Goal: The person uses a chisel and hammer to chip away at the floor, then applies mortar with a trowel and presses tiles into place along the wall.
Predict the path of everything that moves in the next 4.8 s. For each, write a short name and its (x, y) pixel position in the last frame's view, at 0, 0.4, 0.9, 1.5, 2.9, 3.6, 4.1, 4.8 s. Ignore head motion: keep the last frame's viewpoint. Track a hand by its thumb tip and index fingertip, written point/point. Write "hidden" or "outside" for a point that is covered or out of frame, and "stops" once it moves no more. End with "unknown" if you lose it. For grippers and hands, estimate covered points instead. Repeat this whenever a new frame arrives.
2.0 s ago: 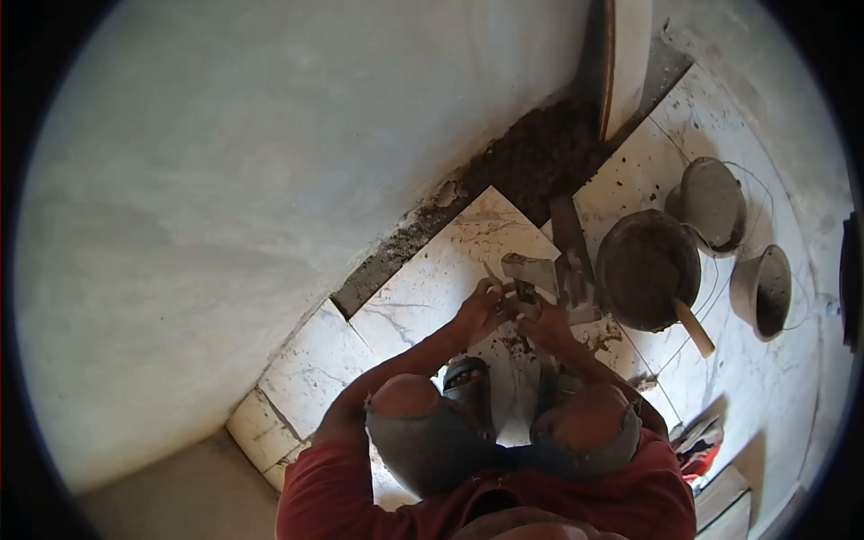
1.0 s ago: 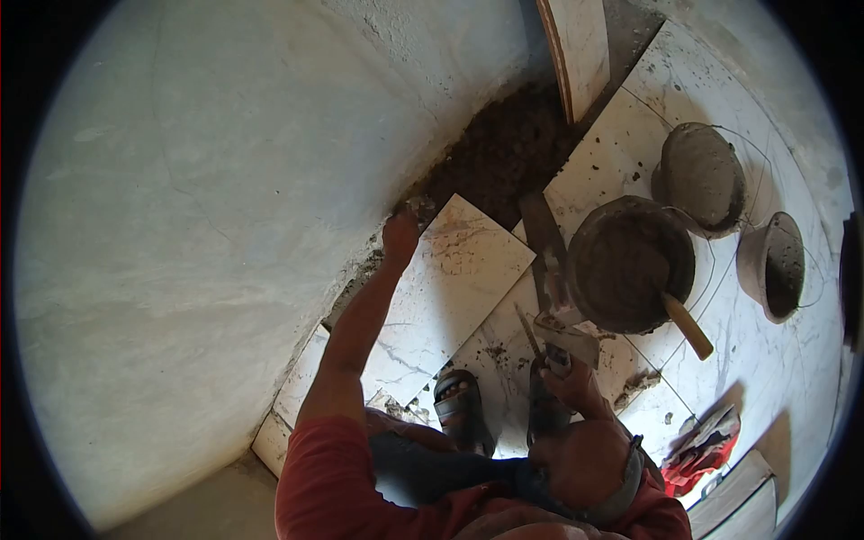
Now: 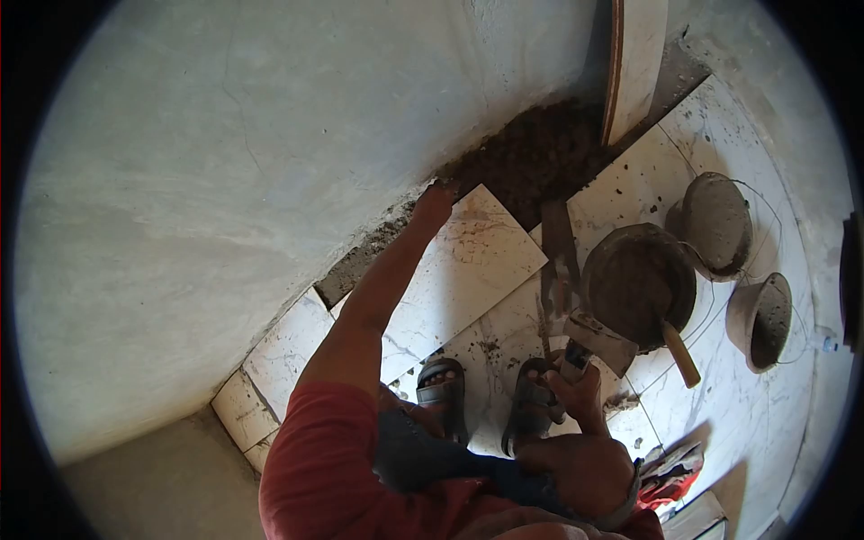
hatchet-style hammer with wooden handle: (575, 360) (615, 366) (621, 368) (621, 374) (615, 313) (544, 289) (501, 268) (502, 258)
thin steel chisel: (544, 331) (588, 318) (594, 318) (591, 328) (478, 201) (479, 190) stops
left hand: (447, 192)/(455, 181) (460, 188)/(461, 187) (552, 377)/(563, 374) (557, 379)/(558, 374) (475, 181)/(477, 183) (474, 175)/(478, 173) (476, 174)/(482, 172) (475, 169)/(475, 173)
right hand: (551, 370)/(559, 361) (587, 367)/(596, 356) (591, 368)/(602, 356) (585, 377)/(599, 364) (604, 324)/(609, 312) (530, 281)/(532, 280) (492, 268)/(489, 272) (495, 261)/(489, 268)

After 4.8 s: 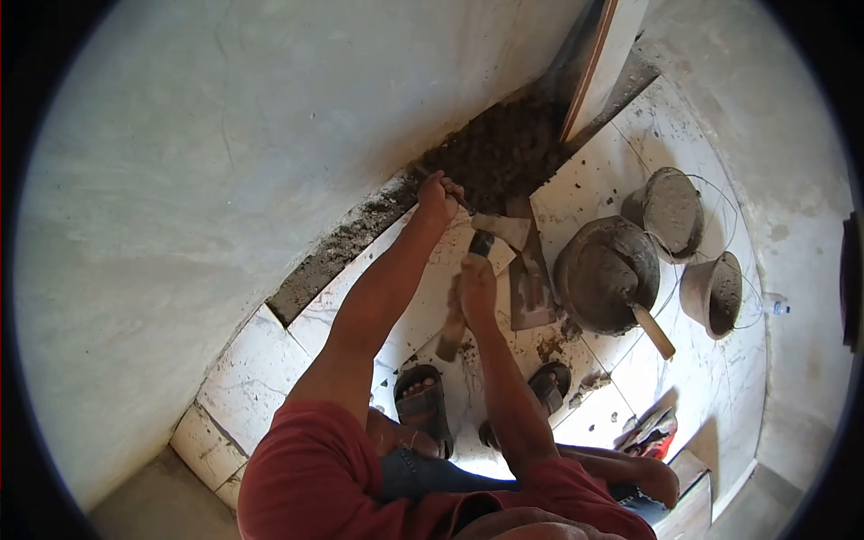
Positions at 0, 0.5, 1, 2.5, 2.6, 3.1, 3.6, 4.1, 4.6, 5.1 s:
hatchet-style hammer with wooden handle: (477, 256) (524, 289) (477, 255) (465, 246) (475, 244) (484, 211) (495, 214) (507, 288) (467, 179) (489, 168)
thin steel chisel: (445, 192) (442, 185) (445, 189) (441, 183) (444, 185) (445, 165) (443, 154) (440, 172) (437, 157) (441, 167)
left hand: (440, 166)/(440, 170) (441, 165)/(439, 170) (440, 166)/(439, 170) (436, 164)/(442, 168) (436, 165)/(443, 167) (437, 154)/(444, 153) (420, 137)/(429, 131) (435, 160)/(436, 156) (427, 139)/(434, 134) (439, 158)/(443, 159)
right hand: (470, 261)/(463, 268) (490, 272)/(483, 273) (471, 255)/(474, 263) (473, 250)/(476, 249) (460, 247)/(462, 253) (471, 233)/(484, 232) (480, 224)/(488, 228) (492, 293)/(495, 297) (461, 188)/(470, 191) (470, 173)/(486, 169)

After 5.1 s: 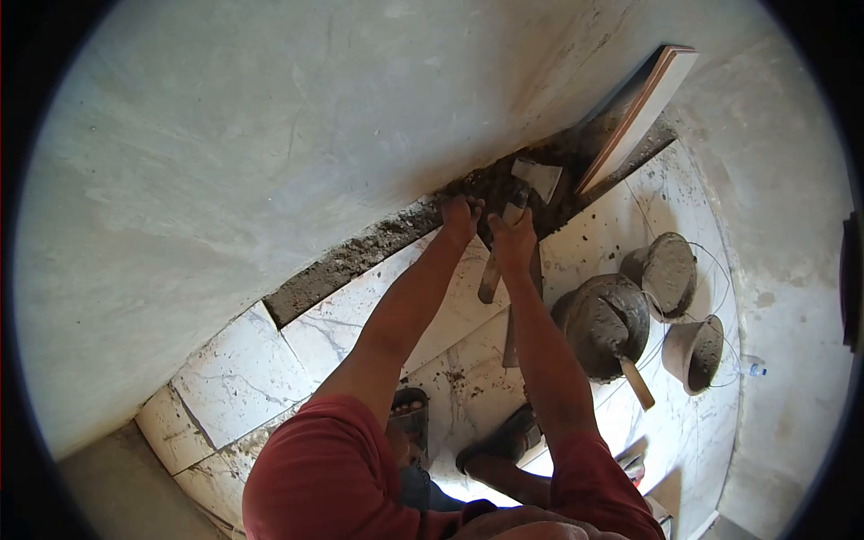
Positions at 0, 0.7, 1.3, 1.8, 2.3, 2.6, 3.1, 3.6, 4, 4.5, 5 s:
hatchet-style hammer with wooden handle: (513, 212) (526, 260) (533, 257) (517, 240) (528, 262) (525, 200) (542, 291) (506, 345) (553, 357) (582, 363) (542, 340)
thin steel chisel: (463, 200) (468, 197) (467, 198) (464, 199) (464, 196) (458, 189) (491, 270) (470, 302) (503, 307) (529, 300) (503, 300)
left hand: (463, 191)/(466, 192) (464, 187)/(466, 188) (468, 187)/(466, 188) (464, 187)/(464, 184) (462, 188)/(463, 185) (461, 175)/(461, 167) (480, 251)/(483, 252) (459, 272)/(461, 271) (432, 216)/(439, 202) (505, 326)/(508, 321) (498, 284)/(504, 279)
right hand: (495, 213)/(509, 212) (523, 249)/(521, 253) (535, 248)/(528, 252) (524, 231)/(518, 236) (519, 261)/(527, 259) (514, 205)/(525, 201) (523, 288)/(538, 285) (489, 344)/(501, 334) (532, 355)/(548, 345) (560, 359)/(577, 349) (525, 337)/(541, 332)

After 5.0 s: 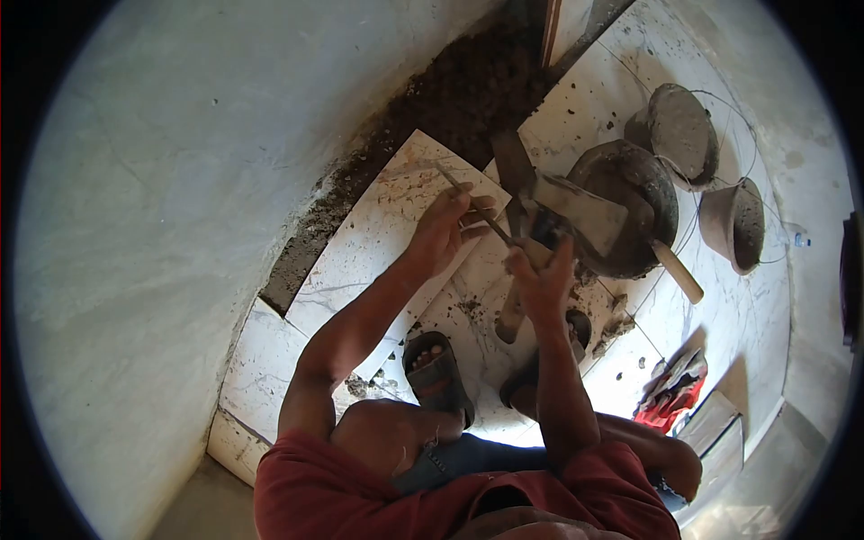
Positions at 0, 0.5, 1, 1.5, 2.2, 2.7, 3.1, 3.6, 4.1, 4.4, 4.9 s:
hatchet-style hammer with wooden handle: (541, 243) (558, 241) (485, 182) (477, 173) (469, 169) (520, 166) (547, 184) (490, 164) (468, 69) (493, 201) (487, 189)
thin steel chisel: (478, 208) (422, 128) (426, 124) (431, 119) (428, 118) (429, 117) (428, 115) (432, 114) (423, 106) (425, 106) (409, 89)
left hand: (465, 191)/(475, 183) (414, 112)/(419, 107) (408, 113)/(414, 100) (407, 102)/(411, 93) (404, 101)/(410, 92) (404, 99)/(410, 92) (404, 98)/(410, 90) (407, 98)/(412, 93) (402, 94)/(409, 91) (403, 95)/(409, 90) (395, 87)/(400, 77)
right hand: (519, 245)/(538, 234) (543, 241)/(551, 237) (488, 183)/(509, 179) (481, 176)/(493, 178) (497, 175)/(498, 175) (500, 165)/(495, 167) (505, 171)/(503, 169) (470, 173)/(494, 159) (461, 95)/(478, 87) (480, 196)/(494, 190) (471, 195)/(488, 188)

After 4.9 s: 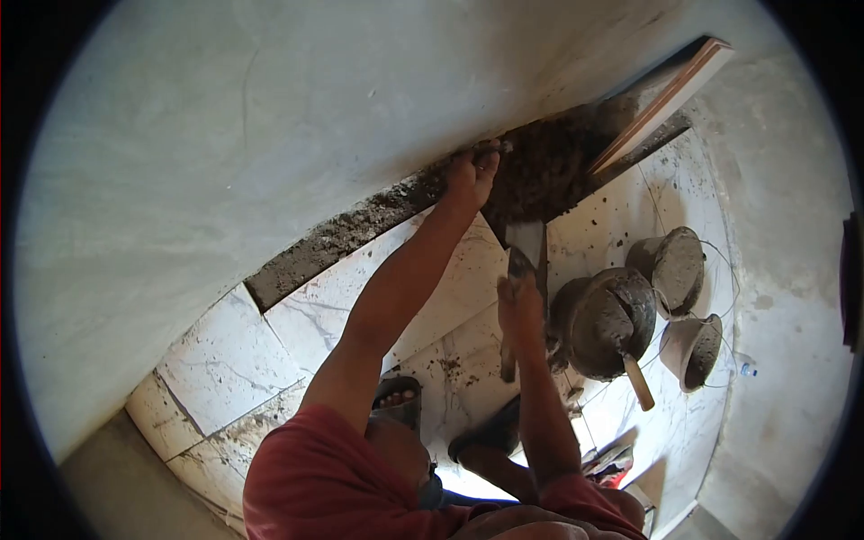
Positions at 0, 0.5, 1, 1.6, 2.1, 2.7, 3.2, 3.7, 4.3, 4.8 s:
hatchet-style hammer with wooden handle: (517, 275) (545, 302) (536, 313) (529, 207) (534, 279) (520, 324) (528, 344) (524, 345) (522, 346) (550, 346)
thin steel chisel: (479, 151) (500, 235) (478, 191) (488, 148) (495, 240) (527, 285) (534, 303) (528, 305) (523, 308) (547, 312)
left hand: (469, 144)/(476, 136) (496, 215)/(502, 220) (470, 168)/(477, 169) (472, 140)/(478, 134) (479, 219)/(488, 223) (475, 211)/(470, 200) (449, 182)/(454, 172) (449, 191)/(454, 177) (453, 188)/(454, 170) (531, 323)/(538, 299)
right hand: (503, 276)/(517, 274) (529, 293)/(541, 290) (522, 305)/(526, 305) (520, 197)/(522, 205) (521, 267)/(529, 268) (496, 323)/(512, 313) (504, 344)/(520, 333) (500, 347)/(514, 337) (497, 350)/(512, 341) (523, 351)/(540, 336)

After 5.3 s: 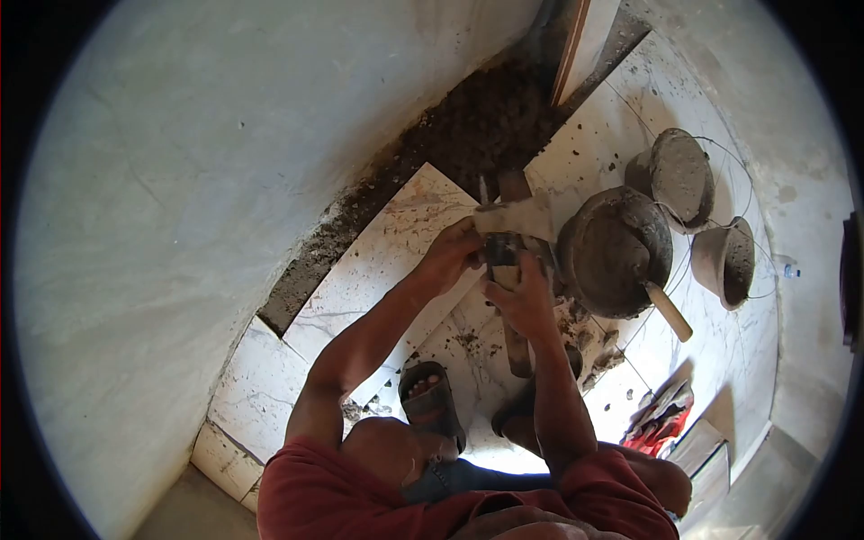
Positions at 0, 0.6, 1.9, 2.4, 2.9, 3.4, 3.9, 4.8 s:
hatchet-style hammer with wooden handle: (505, 265) (544, 256) (568, 200) (513, 167) (581, 174) (510, 157) (505, 231) (514, 180)
thin steel chisel: (486, 223) (455, 144) (464, 121) (465, 116) (466, 114) (464, 112) (467, 114) (443, 127)
left hand: (484, 226)/(496, 218) (452, 130)/(454, 127) (448, 109)/(455, 107) (445, 106)/(453, 105) (442, 109)/(453, 108) (446, 102)/(454, 101) (441, 105)/(448, 103) (436, 119)/(438, 115)
right hand: (490, 278)/(505, 260) (528, 256)/(535, 256) (544, 180)/(543, 182) (512, 159)/(515, 167) (554, 158)/(551, 158) (514, 153)/(522, 148) (498, 233)/(514, 212) (497, 179)/(514, 171)

